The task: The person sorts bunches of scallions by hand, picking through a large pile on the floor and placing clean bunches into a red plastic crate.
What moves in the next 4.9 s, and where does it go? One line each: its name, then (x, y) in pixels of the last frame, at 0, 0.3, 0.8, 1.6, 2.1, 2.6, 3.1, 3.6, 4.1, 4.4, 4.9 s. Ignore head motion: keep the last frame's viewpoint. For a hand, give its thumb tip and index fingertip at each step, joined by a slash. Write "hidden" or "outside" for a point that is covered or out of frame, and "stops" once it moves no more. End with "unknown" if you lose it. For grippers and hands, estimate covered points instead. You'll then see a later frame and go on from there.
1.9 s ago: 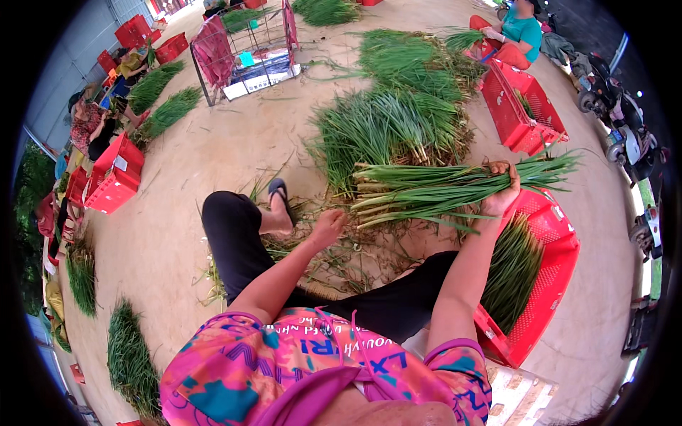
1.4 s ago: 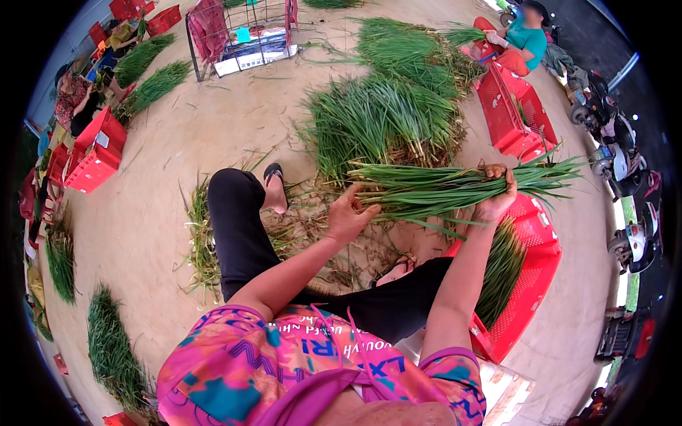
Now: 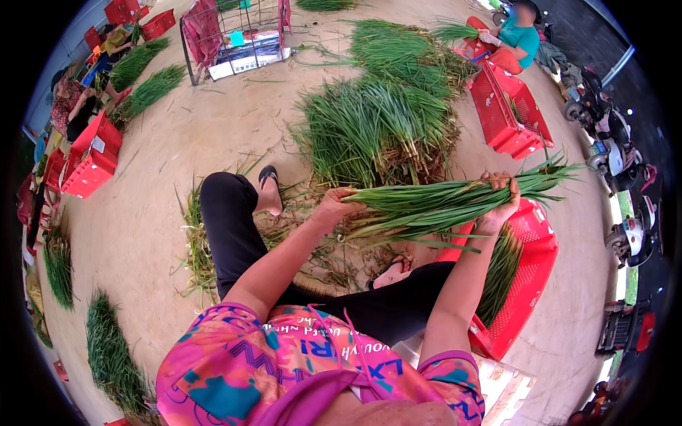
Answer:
left hand: (362, 205)/(365, 194) (359, 205)/(361, 199) (314, 217)/(313, 219) (380, 215)/(382, 214) (348, 214)/(351, 221) (337, 233)/(329, 222) (354, 226)/(354, 227) (339, 241)/(343, 232) (376, 245)/(377, 236) (387, 238)/(387, 246) (372, 227)/(374, 229)
right hand: (515, 181)/(508, 185) (512, 180)/(505, 184) (527, 191)/(521, 192) (510, 179)/(502, 184) (525, 190)/(518, 192) (524, 191)/(517, 189) (514, 186)/(507, 184) (516, 187)/(509, 186) (515, 186)/(509, 185) (517, 187)/(509, 188) (522, 191)/(515, 192)

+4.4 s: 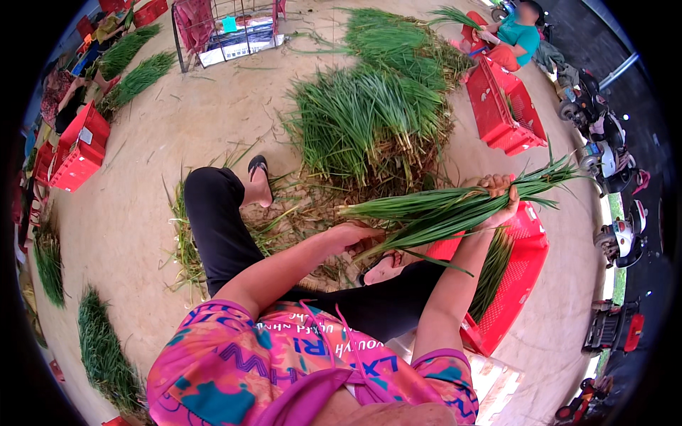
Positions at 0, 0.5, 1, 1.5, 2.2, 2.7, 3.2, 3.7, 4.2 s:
bunch of green scallions: (450, 209) (451, 210) (466, 212) (458, 210) (457, 213) (453, 217) (455, 212) (449, 205) (456, 203)
left hand: (381, 234)/(380, 241) (365, 222)/(367, 225) (293, 228)/(303, 229) (361, 215)/(364, 216) (343, 211)/(347, 209) (336, 207)/(341, 208) (310, 225)/(301, 208) (382, 212)/(385, 213) (353, 237)/(358, 244)
right hand: (514, 189)/(506, 189) (519, 193)/(511, 194) (537, 211)/(528, 214) (522, 195)/(514, 197) (529, 199)/(520, 202) (523, 197)/(515, 200) (527, 197)/(518, 198) (512, 188)/(505, 185) (521, 194)/(514, 191)

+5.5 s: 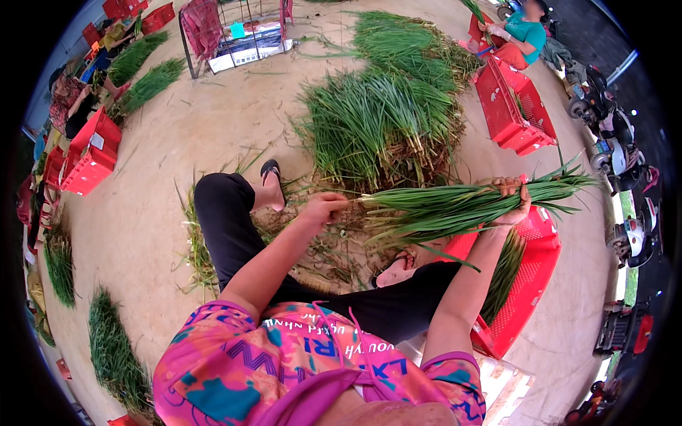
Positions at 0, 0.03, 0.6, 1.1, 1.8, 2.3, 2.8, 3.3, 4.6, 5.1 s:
bunch of green scallions: (464, 206) (463, 205) (480, 180) (484, 179) (470, 185) (466, 187) (458, 174) (451, 167) (342, 123) (357, 139)
left hand: (342, 204)/(343, 205) (335, 208)/(335, 208) (301, 257)/(298, 251) (296, 258)/(299, 237) (308, 259)/(313, 250) (316, 264)/(315, 257) (337, 252)/(336, 260) (334, 257)/(325, 260) (337, 157)/(349, 151) (338, 175)/(358, 170)
right hand: (525, 188)/(517, 188) (524, 186)/(516, 187) (486, 162)/(478, 161) (493, 160)/(488, 163) (489, 166)/(483, 169) (485, 166)/(481, 170) (468, 155)/(464, 153) (460, 148)/(457, 146) (380, 155)/(378, 142) (418, 129)/(415, 127)

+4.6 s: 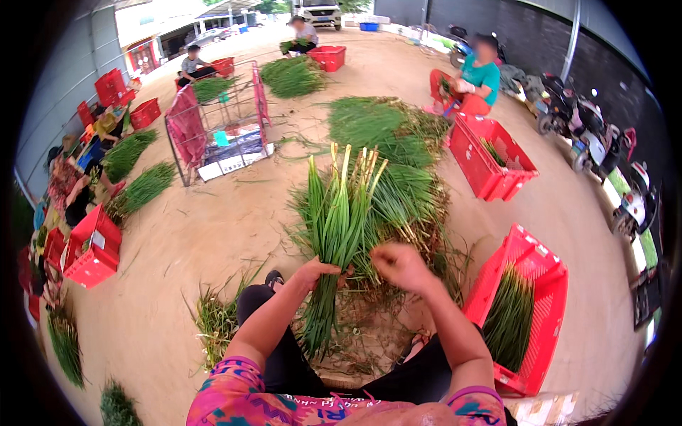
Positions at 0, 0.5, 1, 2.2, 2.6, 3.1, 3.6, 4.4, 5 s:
bunch of green scallions: (336, 236) (352, 250) (352, 252) (360, 257) (358, 258) (363, 267) (366, 271) stops
left hand: (337, 270)/(347, 261) (342, 288)/(359, 278) (347, 286)/(356, 273) (353, 293)/(358, 278) (353, 293)/(357, 279) (350, 300)/(355, 283) (348, 303)/(357, 285) (356, 305)/(361, 286) (359, 304)/(363, 285)
right hand: (376, 263)/(373, 252) (407, 229)/(403, 227) (454, 211)/(449, 211) (397, 242)/(405, 243) (385, 277)/(389, 281) (406, 236)/(408, 232) (409, 246)/(409, 243) (463, 233)/(458, 228) (467, 226)/(463, 224)

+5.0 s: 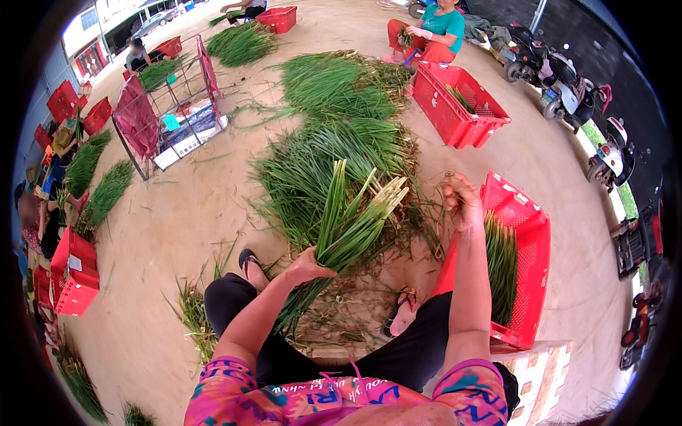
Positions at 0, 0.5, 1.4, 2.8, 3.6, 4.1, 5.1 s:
bunch of green scallions: (343, 241) (346, 249) (344, 238) (336, 234) (339, 207) (345, 215) (335, 226)
left hand: (336, 275)/(338, 254) (338, 280)/(343, 255) (339, 274)/(342, 249) (336, 267)/(336, 244) (330, 255)/(326, 221) (338, 249)/(305, 205) (332, 248)/(345, 238)
right hand: (445, 181)/(439, 178) (390, 217)/(386, 212) (378, 216)/(385, 212) (454, 179)/(450, 181) (338, 218)/(339, 211) (341, 210)/(338, 208) (351, 199)/(349, 194)

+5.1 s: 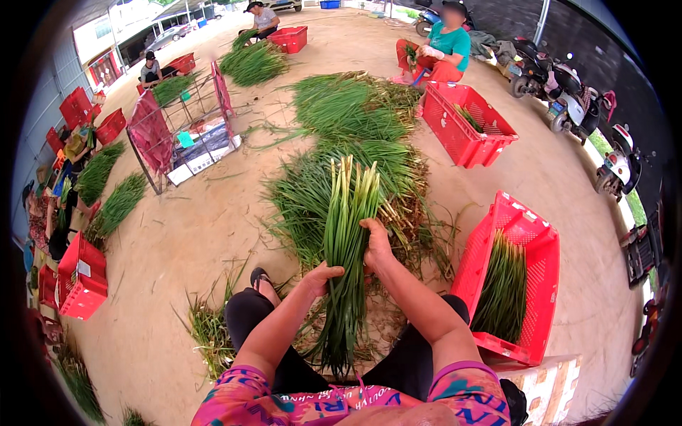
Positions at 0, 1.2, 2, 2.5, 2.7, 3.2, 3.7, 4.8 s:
bunch of green scallions: (346, 247) (352, 256) (356, 258) (354, 256) (350, 255) (353, 256) (356, 256) (325, 246)
left hand: (343, 269)/(356, 259) (350, 290)/(360, 273) (351, 293)/(361, 276) (350, 289)/(360, 272) (349, 286)/(358, 268) (348, 285)/(354, 267) (351, 288)/(356, 271) (324, 268)/(330, 261)
right hand: (362, 220)/(360, 216) (392, 219)/(392, 224) (380, 237)/(384, 233) (384, 258)/(378, 252) (383, 255)/(378, 251) (468, 211)/(467, 209) (402, 216)/(403, 211) (509, 211)/(506, 206)

